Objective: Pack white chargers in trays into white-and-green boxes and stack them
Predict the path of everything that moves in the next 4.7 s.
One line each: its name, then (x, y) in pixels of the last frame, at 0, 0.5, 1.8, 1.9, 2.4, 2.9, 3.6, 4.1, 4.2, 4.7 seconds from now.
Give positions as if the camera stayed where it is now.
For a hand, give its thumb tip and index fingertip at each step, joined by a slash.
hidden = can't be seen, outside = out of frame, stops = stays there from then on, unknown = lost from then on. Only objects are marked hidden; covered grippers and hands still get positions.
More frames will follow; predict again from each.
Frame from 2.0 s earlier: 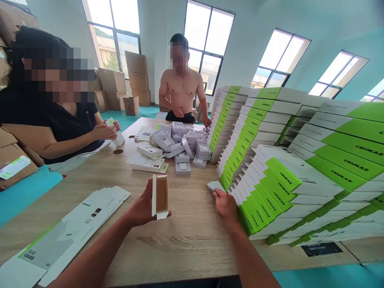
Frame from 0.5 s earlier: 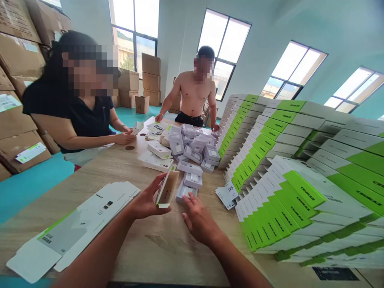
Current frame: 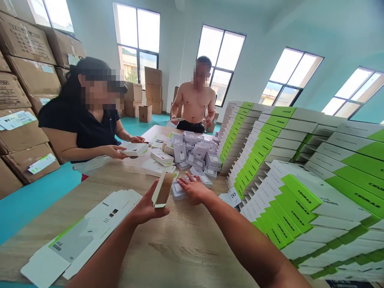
white-and-green box: (163, 190) (148, 196) (180, 253) (192, 256) (205, 281) outside (207, 282) (338, 186) (332, 186) (341, 185)
tray with white charger: (180, 190) (172, 167) (184, 249) (195, 244) (206, 277) hidden hidden hidden hidden hidden
left hand: (169, 208)/(167, 179) (159, 214)/(153, 177) outside/(186, 221) (182, 276)/(188, 226) outside/(194, 273) outside outside/(198, 283) (236, 268)/(246, 243) (255, 253)/(260, 224) (307, 177)/(285, 161)
right hand: (191, 201)/(176, 183) (179, 182)/(173, 158) (203, 268)/(212, 215) (209, 266)/(217, 225) outside/(217, 281) outside outside/(216, 286) (362, 238)/(357, 210) (340, 213)/(337, 185) outside

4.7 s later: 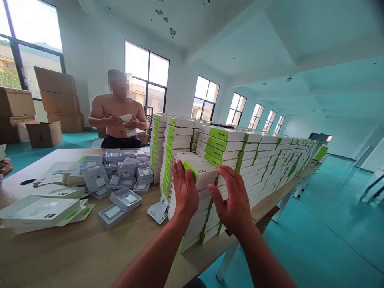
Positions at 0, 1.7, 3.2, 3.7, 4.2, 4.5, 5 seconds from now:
white-and-green box: (197, 168) (204, 164) stops
white-and-green box: (41, 212) outside outside outside outside outside outside
tray with white charger: (126, 199) (126, 199) (118, 201) (117, 224) outside outside outside
small white instruction card: (158, 211) (157, 199) hidden hidden hidden hidden hidden
left hand: (186, 169)/(179, 160) outside/(29, 284) outside/(26, 261) outside/(29, 260) outside/(29, 284) outside/(20, 284) outside/(57, 278)
right hand: (210, 187)/(213, 170) (151, 209)/(149, 205) (113, 214)/(118, 202) (119, 240)/(124, 215) outside/(102, 277) outside outside/(89, 282)

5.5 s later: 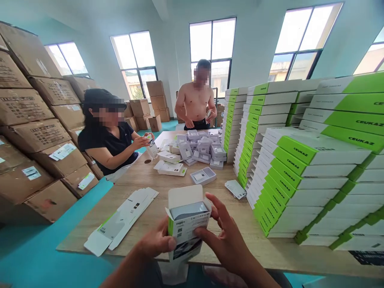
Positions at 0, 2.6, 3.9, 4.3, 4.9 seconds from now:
white-and-green box: (188, 226) hidden (302, 133) (308, 134) (308, 134)

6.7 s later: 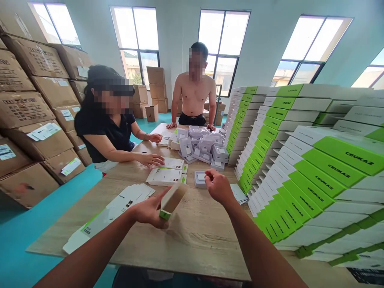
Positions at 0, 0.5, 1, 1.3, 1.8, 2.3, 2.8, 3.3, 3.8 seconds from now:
white-and-green box: (172, 201) (152, 208) (162, 210) (179, 218) (205, 234) (220, 254) (215, 264) (212, 268) (210, 262)
tray with white charger: (202, 179) (199, 189) (209, 225) (203, 231) (195, 230) (214, 245) hidden hidden hidden
left hand: (167, 231)/(182, 190) (154, 245)/(169, 190) (154, 244)/(170, 189) (160, 256)/(180, 196) (190, 270)/(204, 213) (194, 269)/(193, 240) (190, 265)/(197, 265) (198, 263)/(199, 245) (198, 261)/(208, 257)
right hand: (204, 178)/(202, 177) (209, 198)/(200, 181) (230, 241)/(204, 209) (226, 249)/(205, 213) (212, 243)/(224, 193) (228, 272)/(226, 251) (234, 266)/(232, 269) (222, 265)/(220, 260) (224, 265)/(222, 264)

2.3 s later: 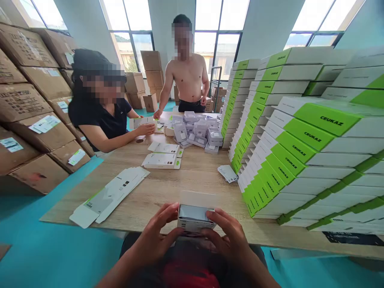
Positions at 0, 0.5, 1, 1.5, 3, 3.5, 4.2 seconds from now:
white-and-green box: (196, 217) (197, 222) (196, 222) (197, 221) (200, 221) (203, 198) (338, 108)
left hand: (177, 230)/(176, 208) (170, 226)/(177, 226) (176, 224)/(178, 210) (175, 222)/(185, 218) (179, 230)/(175, 206) unknown
right hand: (206, 232)/(206, 216) (210, 227)/(204, 227) (197, 225)/(195, 220) (199, 225)/(197, 224) (208, 229)/(201, 224) (221, 243)/(231, 203) (204, 219)/(201, 213)

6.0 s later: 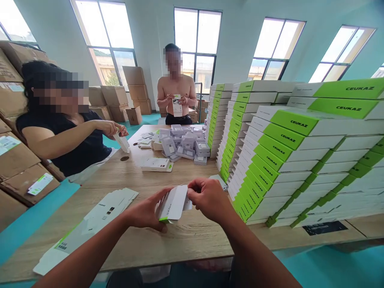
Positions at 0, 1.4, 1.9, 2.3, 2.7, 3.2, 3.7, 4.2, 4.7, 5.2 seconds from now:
white-and-green box: (172, 204) hidden hidden hidden (129, 219) (137, 232) (160, 222) (178, 221) (201, 246) (179, 252)
tray with white charger: hidden hidden hidden (185, 175) (178, 215) (171, 220) (193, 223) (190, 221) (195, 226) hidden
right hand: (187, 191)/(185, 193) (177, 160)/(180, 158) (181, 154)/(184, 151) (186, 174)/(186, 178) (187, 240)/(185, 223) (182, 224)/(166, 201) (207, 241)/(194, 206) (185, 240)/(188, 196) (204, 244)/(211, 219) (206, 245)/(199, 244)

